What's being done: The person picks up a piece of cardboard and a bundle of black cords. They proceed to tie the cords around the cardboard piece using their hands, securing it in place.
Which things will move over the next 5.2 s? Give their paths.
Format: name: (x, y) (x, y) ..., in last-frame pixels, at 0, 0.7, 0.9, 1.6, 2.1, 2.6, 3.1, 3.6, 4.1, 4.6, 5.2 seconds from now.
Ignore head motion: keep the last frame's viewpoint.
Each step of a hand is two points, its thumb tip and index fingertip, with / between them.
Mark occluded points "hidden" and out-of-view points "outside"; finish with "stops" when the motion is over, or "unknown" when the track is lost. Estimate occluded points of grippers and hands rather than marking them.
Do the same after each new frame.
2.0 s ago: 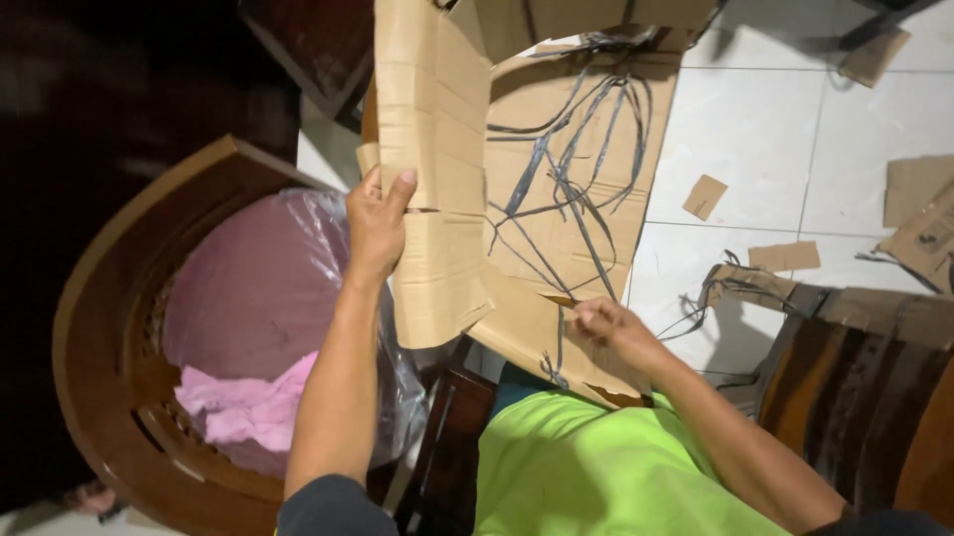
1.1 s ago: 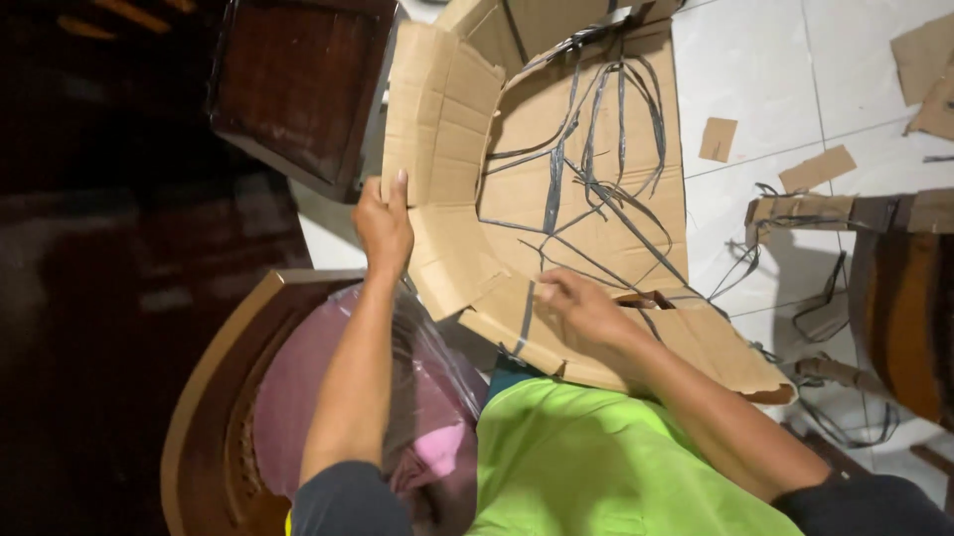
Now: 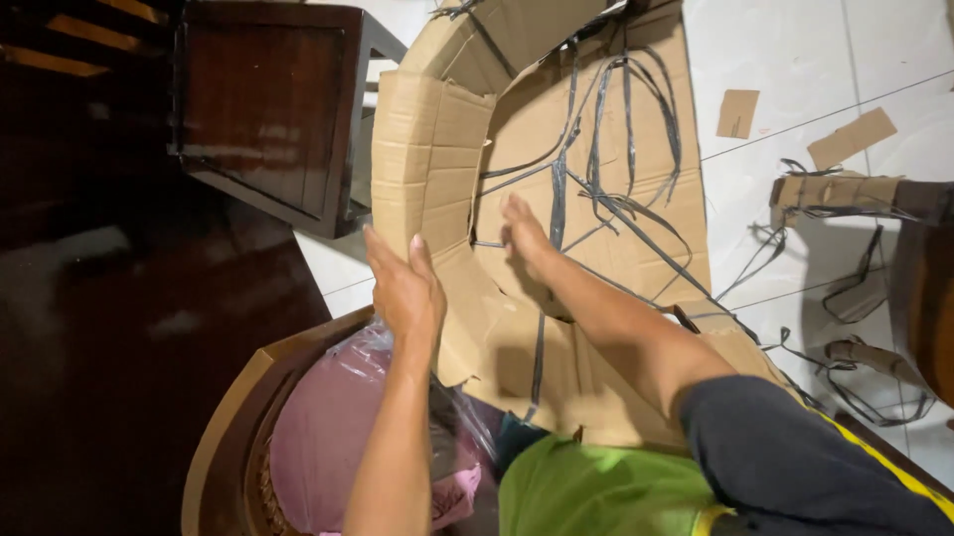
black plastic cord: (663, 112) (663, 112) (663, 112) (663, 112) (663, 112) (671, 127) (673, 138) (671, 129) (702, 127) (679, 179) (635, 176)
right hand: (502, 202)/(508, 196) (491, 148)/(483, 152) (477, 122)/(493, 84) (515, 98)/(519, 94) (460, 177)/(466, 172) (667, 182)/(687, 166) (669, 180)/(679, 185) (676, 161)/(681, 169) (689, 160)/(689, 160) (646, 235)/(643, 218) (596, 219)/(600, 220)

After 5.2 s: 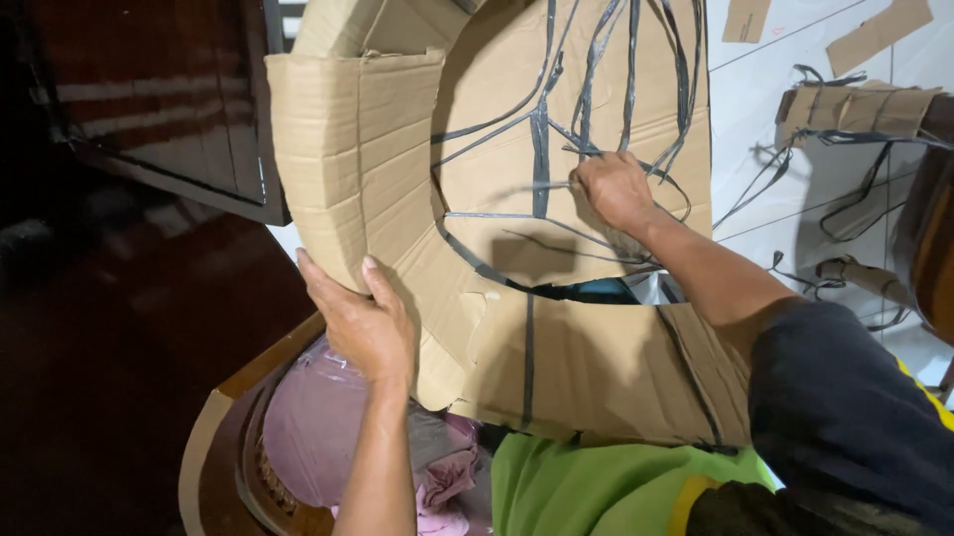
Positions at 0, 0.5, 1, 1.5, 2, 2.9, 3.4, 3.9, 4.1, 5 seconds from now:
creased brown cardboard piece: (365, 216) (361, 223) (345, 231) (339, 225) (335, 217) (386, 208) (405, 211) (418, 216) (401, 198) (397, 194)
black plastic cord: (626, 134) (561, 169) (501, 204) (218, 361) (165, 329) (347, 295) (383, 307) (382, 311) (352, 297) (380, 276)
left hand: (368, 262)/(301, 250) (365, 266)/(299, 248) (350, 278)/(286, 253) (338, 277)/(294, 253) (313, 249)/(295, 223) (356, 207)/(367, 203) (400, 188)/(410, 189) (396, 186)/(410, 184) (361, 185)/(368, 182) (353, 286)/(336, 270)
right hand: (581, 183)/(586, 184) (538, 187)/(532, 178) (519, 188)/(507, 187) (381, 266)/(353, 256) (349, 264)/(346, 260) (417, 198)/(423, 185) (427, 182)/(428, 157) (427, 183)/(421, 169) (418, 184)/(409, 172) (415, 166)/(413, 157)

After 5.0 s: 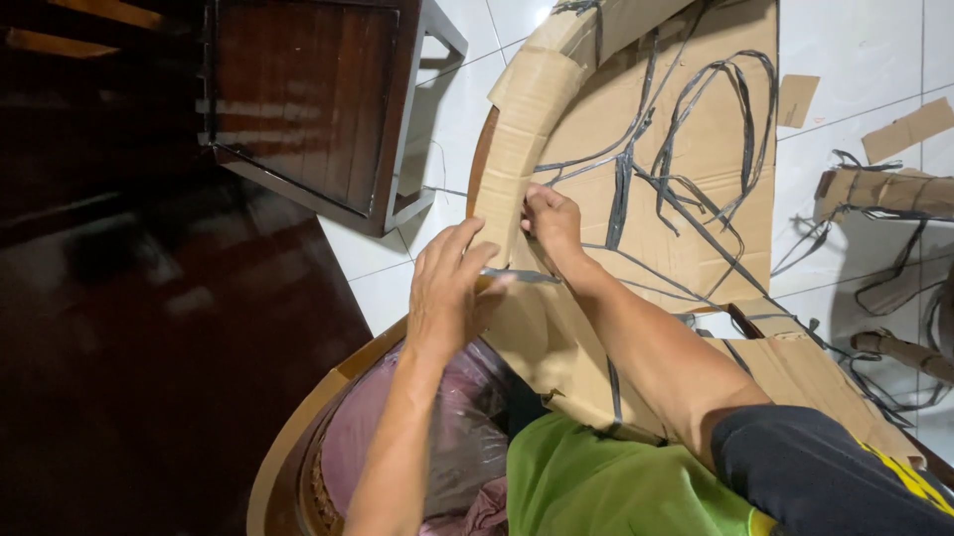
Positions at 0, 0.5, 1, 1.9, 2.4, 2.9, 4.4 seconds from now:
creased brown cardboard piece: (504, 216) (499, 208) (497, 210) (525, 191) (513, 183) (509, 177) (505, 186)
black plastic cord: (514, 275) (416, 200) (413, 230) (543, 198) (488, 216) (485, 207) (478, 229)
left hand: (499, 278)/(491, 261) (432, 234)/(433, 233) (365, 208)/(376, 203) (527, 215)/(522, 211) (505, 236)/(468, 200) (502, 229)/(463, 205) (487, 235)/(476, 225)
right hand: (526, 192)/(522, 186) (528, 194)/(530, 181) (529, 200)/(528, 184) (550, 230)/(540, 224) (500, 218)/(495, 219) (493, 222)/(486, 223) (487, 216)/(490, 222)

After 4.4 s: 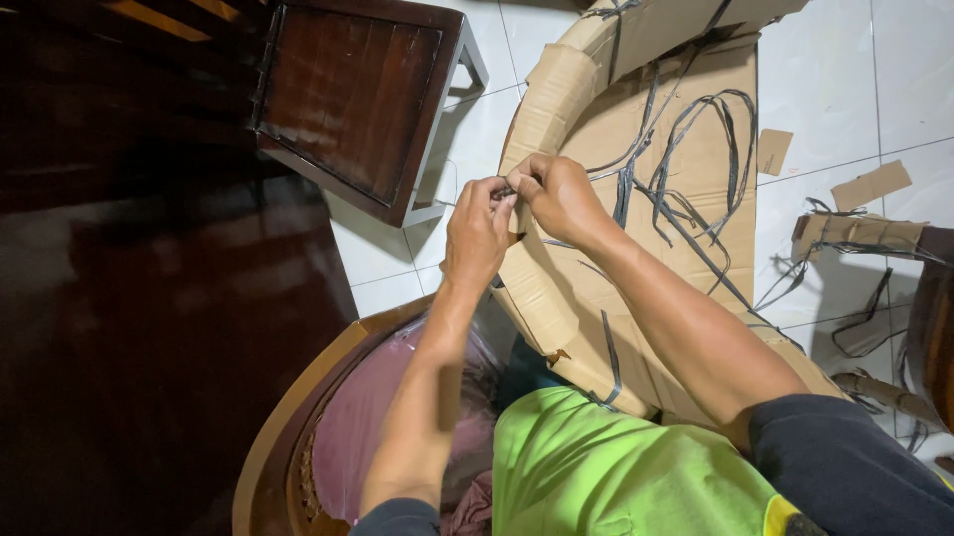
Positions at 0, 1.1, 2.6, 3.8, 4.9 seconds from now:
creased brown cardboard piece: (529, 149) (529, 149) (529, 149) (529, 149) (537, 189)
black plastic cord: (504, 191) (524, 187) (505, 164) (516, 188) (516, 188)
left hand: (511, 197)/(502, 188) (518, 199)/(528, 188) (506, 186)/(498, 160) (503, 250)/(479, 241) (554, 291)/(488, 266)
right hand: (512, 180)/(513, 188) (532, 186)/(543, 194) (520, 186)/(518, 181) (542, 234)/(558, 218) (560, 275)/(555, 259)

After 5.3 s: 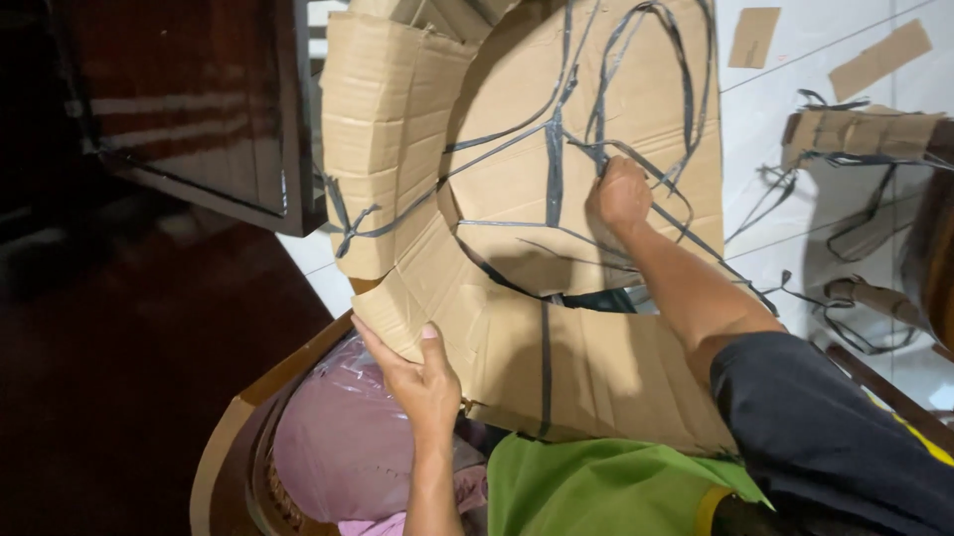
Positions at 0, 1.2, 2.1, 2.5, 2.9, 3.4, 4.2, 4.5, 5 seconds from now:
creased brown cardboard piece: (391, 201) (353, 282) (383, 249) stops
black plastic cord: (626, 127) (535, 220) (497, 257) (429, 325) (410, 370) (472, 263) (465, 275) (434, 351) (412, 382)
left hand: (432, 331)/(353, 314) (379, 363)/(359, 332) (401, 306)/(409, 299) (299, 400)/(321, 390) (397, 356)/(410, 345) (369, 369)/(380, 354) (335, 401)/(361, 394) (414, 372)/(422, 348) (425, 369)/(447, 366)
right hand: (596, 180)/(612, 173) (493, 249)/(491, 242) (491, 260)/(498, 261) (529, 300)/(517, 290) (437, 362)/(425, 355) (561, 228)/(570, 213) (567, 255)/(577, 255) (457, 388)/(467, 379) (421, 386)/(417, 373)

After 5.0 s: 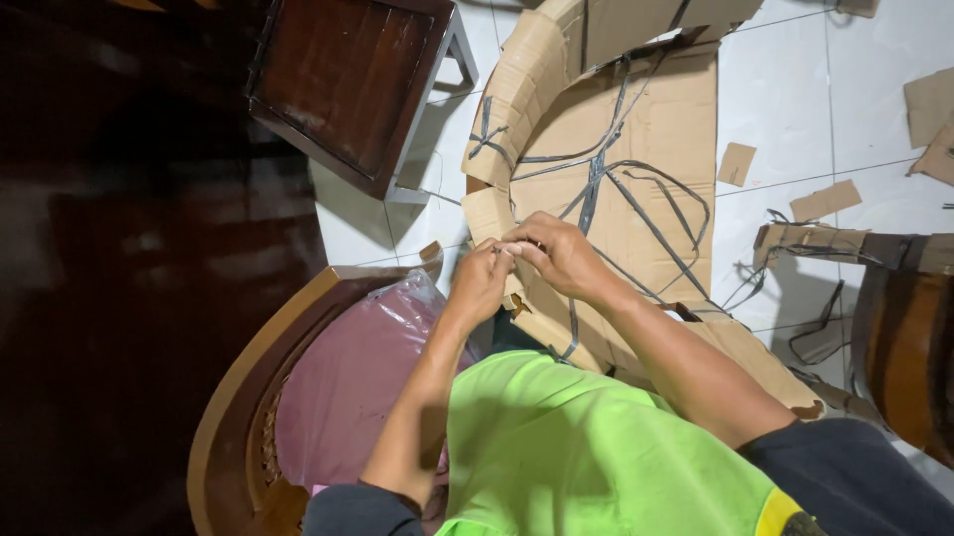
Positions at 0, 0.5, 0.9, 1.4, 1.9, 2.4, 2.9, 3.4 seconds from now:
black plastic cord: (504, 246) (498, 254) (493, 253) (494, 270) (494, 265) (498, 261) (488, 248) (490, 250)
left hand: (508, 250)/(520, 260) (493, 241)/(494, 264) (483, 240)/(481, 239) (504, 276)/(489, 277) (474, 279)/(467, 289) (502, 269)/(506, 257) (488, 248)/(494, 250) (494, 271)/(480, 237)
right hand: (512, 246)/(509, 240) (501, 267)/(500, 247) (506, 262)/(513, 263) (498, 268)/(510, 266) (525, 247)/(540, 251) (500, 256)/(511, 260) (496, 255)/(496, 252) (497, 253)/(495, 251)

